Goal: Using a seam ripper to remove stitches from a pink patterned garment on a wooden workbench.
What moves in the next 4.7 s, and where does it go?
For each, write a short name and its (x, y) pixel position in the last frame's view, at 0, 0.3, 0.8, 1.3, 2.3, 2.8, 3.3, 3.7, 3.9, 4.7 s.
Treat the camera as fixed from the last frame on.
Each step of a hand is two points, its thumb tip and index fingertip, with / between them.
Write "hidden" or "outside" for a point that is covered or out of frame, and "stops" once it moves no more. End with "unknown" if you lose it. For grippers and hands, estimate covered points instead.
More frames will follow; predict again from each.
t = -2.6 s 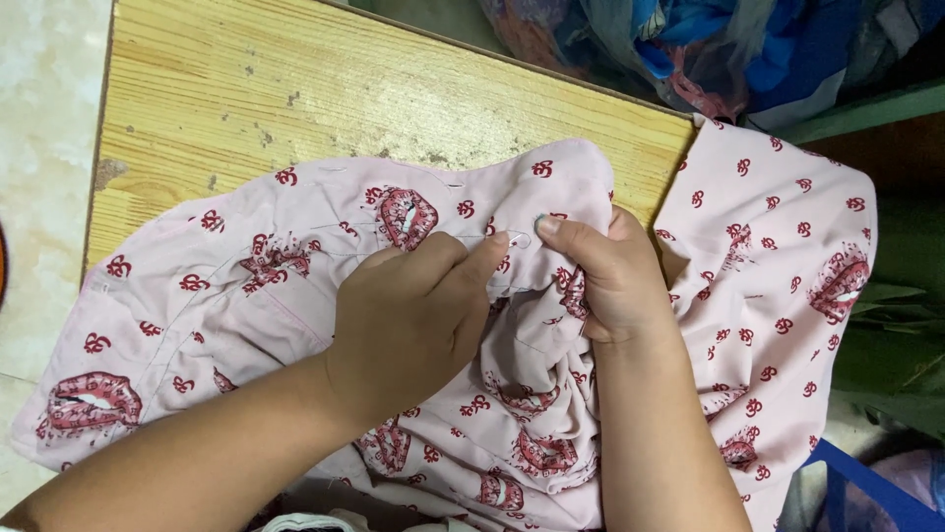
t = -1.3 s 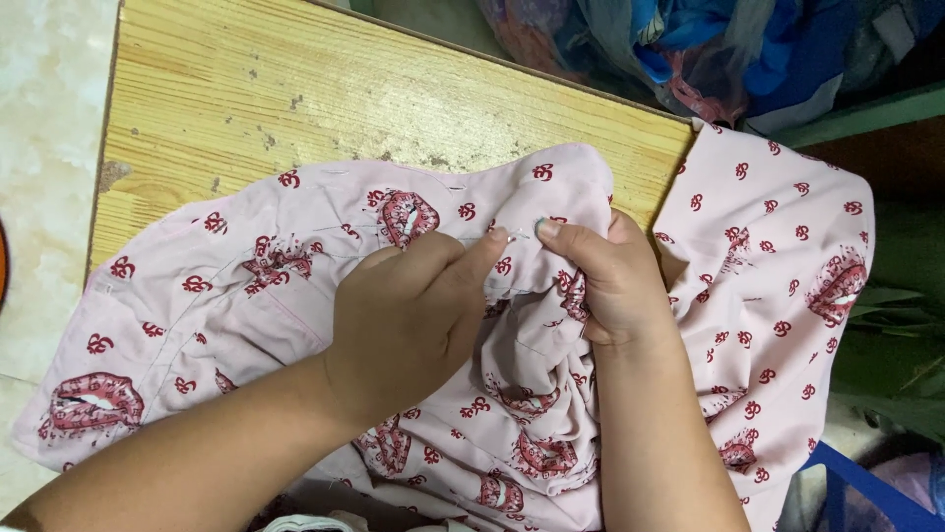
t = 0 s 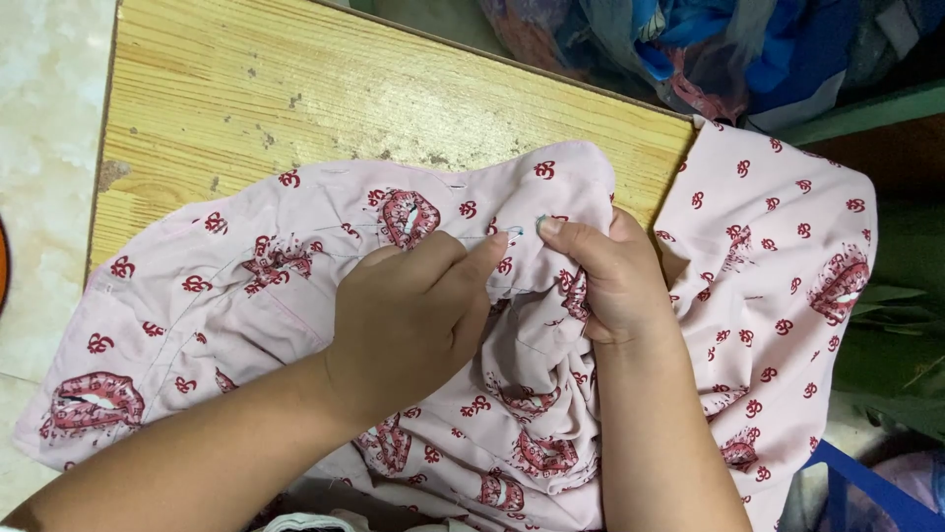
white-handled seam ripper: (501, 244) (498, 236) (525, 263) (469, 234) (453, 243) (466, 249) (462, 249) (469, 257) (493, 249) (496, 250)
left hand: (468, 271)/(500, 246) (466, 260)/(499, 230) (484, 285)/(523, 262) (468, 241)/(479, 195) (465, 232)/(471, 241) (473, 237)/(482, 244) (471, 239)/(487, 245) (497, 258)/(488, 231) (477, 263)/(501, 243) (467, 271)/(500, 241)
right hand: (543, 229)/(538, 217) (537, 234)/(536, 224) (543, 234)/(543, 235) (549, 225)/(549, 210) (612, 178)/(612, 185) (514, 224)/(509, 214) (552, 228)/(539, 203) (547, 218)/(545, 219) (545, 224)/(543, 221) (548, 231)/(544, 220)

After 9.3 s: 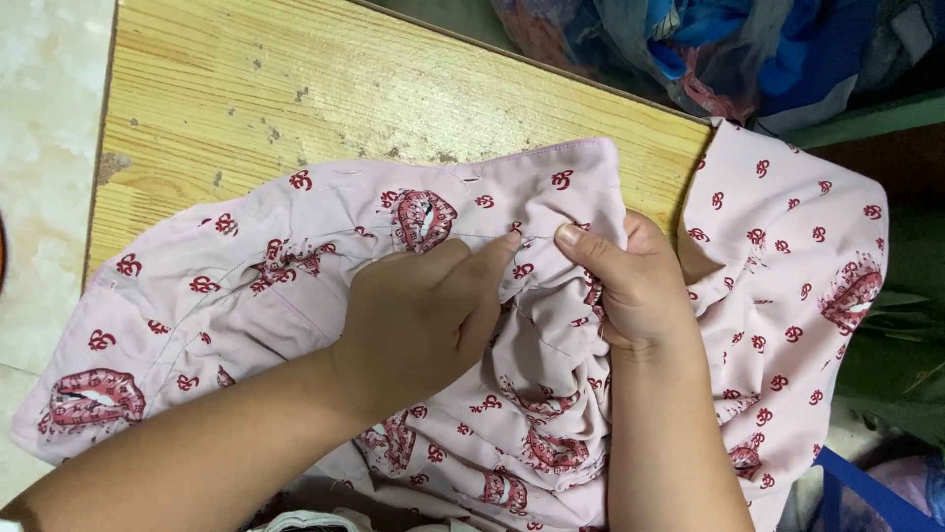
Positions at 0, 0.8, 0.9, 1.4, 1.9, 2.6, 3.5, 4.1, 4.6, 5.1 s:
white-handled seam ripper: (512, 251) (511, 249) (511, 249) (510, 241) (495, 243) (509, 253) stops
left hand: (480, 277)/(512, 244) (478, 273)/(513, 241) (483, 274)/(513, 242) (486, 266)/(513, 228) (480, 256)/(505, 216) (479, 281)/(506, 250) (476, 270)/(504, 234) (485, 276)/(507, 239) (480, 270)/(502, 229) (483, 275)/(506, 239)
right hand: (560, 236)/(556, 224) (561, 234)/(560, 224) (561, 234)/(559, 223) (558, 236)/(554, 223) (557, 236)/(554, 222) (548, 242)/(550, 201) stops

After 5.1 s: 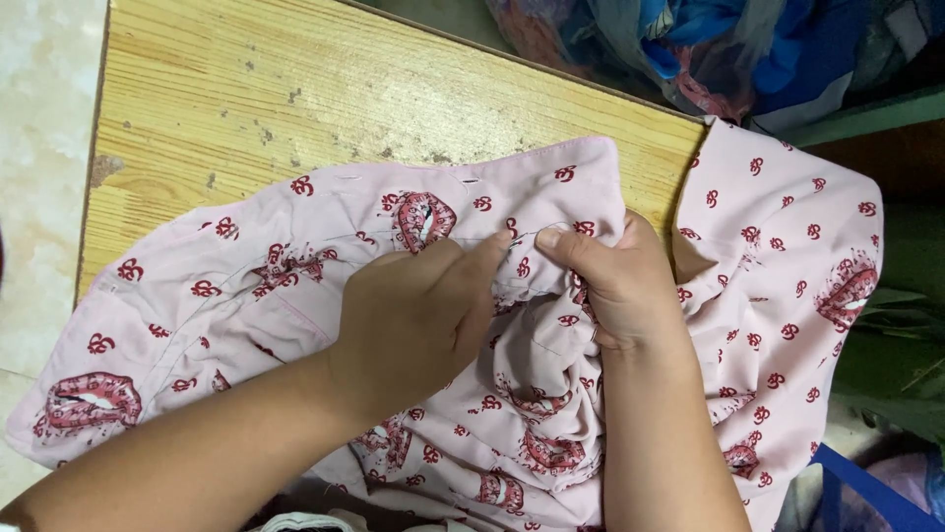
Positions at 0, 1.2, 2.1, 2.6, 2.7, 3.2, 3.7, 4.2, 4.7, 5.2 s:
white-handled seam ripper: (505, 248) (505, 244) (505, 246) (490, 225) (502, 245) (503, 246) (503, 247) (504, 247) (501, 238) (500, 240)
left hand: (480, 276)/(503, 240) (482, 271)/(504, 231) (482, 275)/(503, 233) (461, 255)/(491, 212) (473, 273)/(499, 238) (480, 275)/(502, 234) (485, 277)/(502, 238) (480, 276)/(502, 237) (478, 269)/(500, 225) (473, 273)/(499, 227)

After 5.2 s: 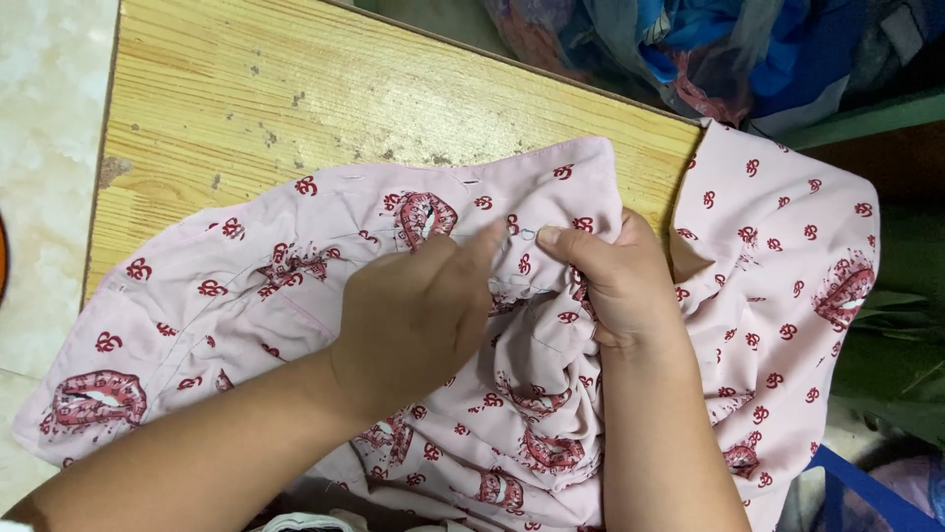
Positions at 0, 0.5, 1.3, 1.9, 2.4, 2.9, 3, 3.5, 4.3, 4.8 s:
white-handled seam ripper: (499, 241) (491, 253) (495, 251) (542, 301) (505, 248) (506, 241) (506, 240) (477, 223) (500, 241) (500, 243)
left hand: (473, 273)/(499, 228) (472, 266)/(492, 235) (474, 265)/(492, 244) (504, 307)/(539, 286) (476, 266)/(497, 246) (479, 256)/(501, 232) (478, 255)/(499, 231) (463, 235)/(479, 200) (468, 265)/(498, 232) (475, 270)/(500, 233)

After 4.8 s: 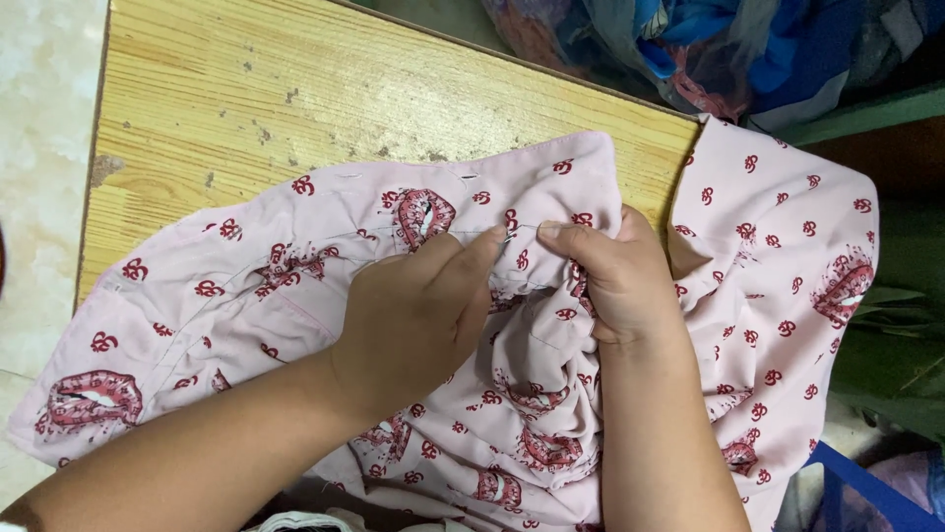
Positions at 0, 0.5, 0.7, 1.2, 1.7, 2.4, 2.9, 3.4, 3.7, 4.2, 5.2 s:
pink patterned garment: (527, 346) (526, 347) (526, 348) (476, 344) (494, 340) (506, 348) stops
white-handled seam ripper: (499, 244) (489, 228) (469, 201) (473, 179) (457, 257) (494, 265) (499, 261) (498, 261) (494, 255) stops
left hand: (474, 272)/(499, 234) (461, 247)/(483, 212) (451, 229)/(465, 183) (475, 182)/(488, 169) (460, 259)/(471, 250) (464, 300)/(489, 255) (464, 303)/(490, 252) (467, 299)/(490, 255) (467, 296)/(487, 246) (469, 292)/(495, 249) (462, 288)/(491, 238)
right hand: (541, 232)/(537, 211) (537, 236)/(537, 209) (542, 237)/(539, 213) (512, 281)/(516, 270) (506, 250)/(515, 237) (529, 270)/(521, 274) (528, 268)/(527, 262) (524, 269)/(524, 270) (523, 270)/(525, 249) (536, 269)/(532, 268) (527, 270)/(522, 260)

